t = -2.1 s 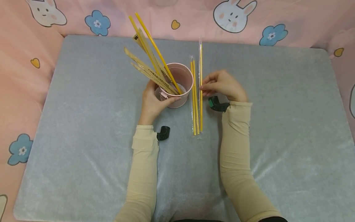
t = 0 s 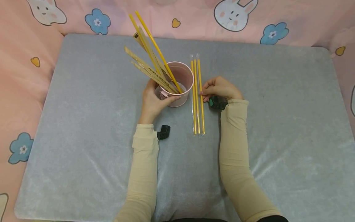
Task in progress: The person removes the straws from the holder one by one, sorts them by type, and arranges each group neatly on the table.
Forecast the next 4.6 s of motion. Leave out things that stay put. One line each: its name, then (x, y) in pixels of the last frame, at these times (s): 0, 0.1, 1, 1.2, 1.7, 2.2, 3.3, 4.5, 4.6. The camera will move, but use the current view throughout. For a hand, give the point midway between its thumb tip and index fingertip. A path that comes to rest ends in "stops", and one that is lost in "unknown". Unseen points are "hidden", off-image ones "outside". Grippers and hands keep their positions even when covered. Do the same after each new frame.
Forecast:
right hand: (205, 94) (205, 94) (205, 94) (204, 94) (205, 94) (206, 94) (206, 94) (207, 76) (207, 75)

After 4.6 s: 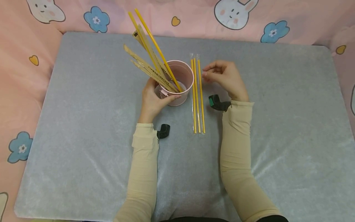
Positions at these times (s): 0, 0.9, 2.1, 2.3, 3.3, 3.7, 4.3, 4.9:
yellow straw in clear wrapper: (159, 51) (159, 51) (166, 50) (164, 52) (175, 44) (200, 44) (212, 46) (216, 46)
right hand: (208, 73) (192, 69) (181, 71) (179, 73) (182, 71) (197, 67) (206, 64) (210, 62)

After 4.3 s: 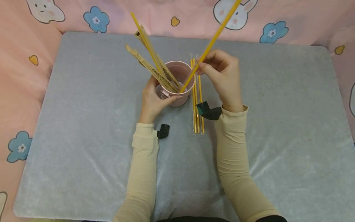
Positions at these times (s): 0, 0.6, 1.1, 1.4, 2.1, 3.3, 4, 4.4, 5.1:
yellow straw in clear wrapper: (211, 46) (214, 46) (227, 46) (234, 44) (241, 45) (231, 47) (228, 50) (220, 53) (216, 56)
right hand: (204, 64) (208, 62) (218, 59) (223, 58) (231, 58) (225, 59) (225, 63) (219, 69) (217, 73)

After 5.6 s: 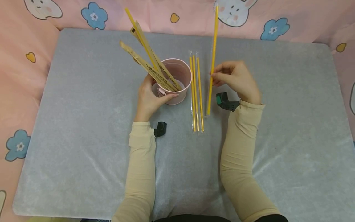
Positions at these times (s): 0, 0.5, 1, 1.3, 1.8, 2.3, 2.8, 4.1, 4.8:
yellow straw in clear wrapper: (214, 60) (211, 67) (209, 74) (208, 77) (206, 83) (206, 85) (204, 90) stops
right hand: (216, 76) (214, 81) (212, 86) (212, 87) (211, 91) (211, 92) (209, 96) stops

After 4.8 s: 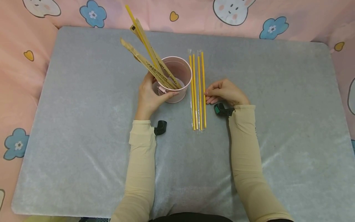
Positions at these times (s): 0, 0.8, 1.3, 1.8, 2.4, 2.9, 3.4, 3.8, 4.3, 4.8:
yellow straw in clear wrapper: (204, 91) (203, 91) (203, 92) (203, 93) (203, 94) (202, 95) (203, 99) stops

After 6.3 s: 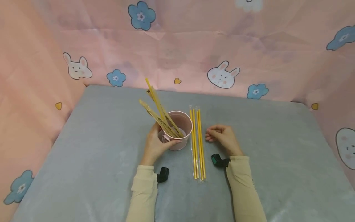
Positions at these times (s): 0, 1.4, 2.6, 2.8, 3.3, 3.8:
yellow straw in clear wrapper: (159, 108) (159, 108) (157, 102) (158, 102) (156, 102) (154, 103)
right hand: (212, 130) (176, 111) (167, 108) (168, 107) (168, 108) (166, 113)

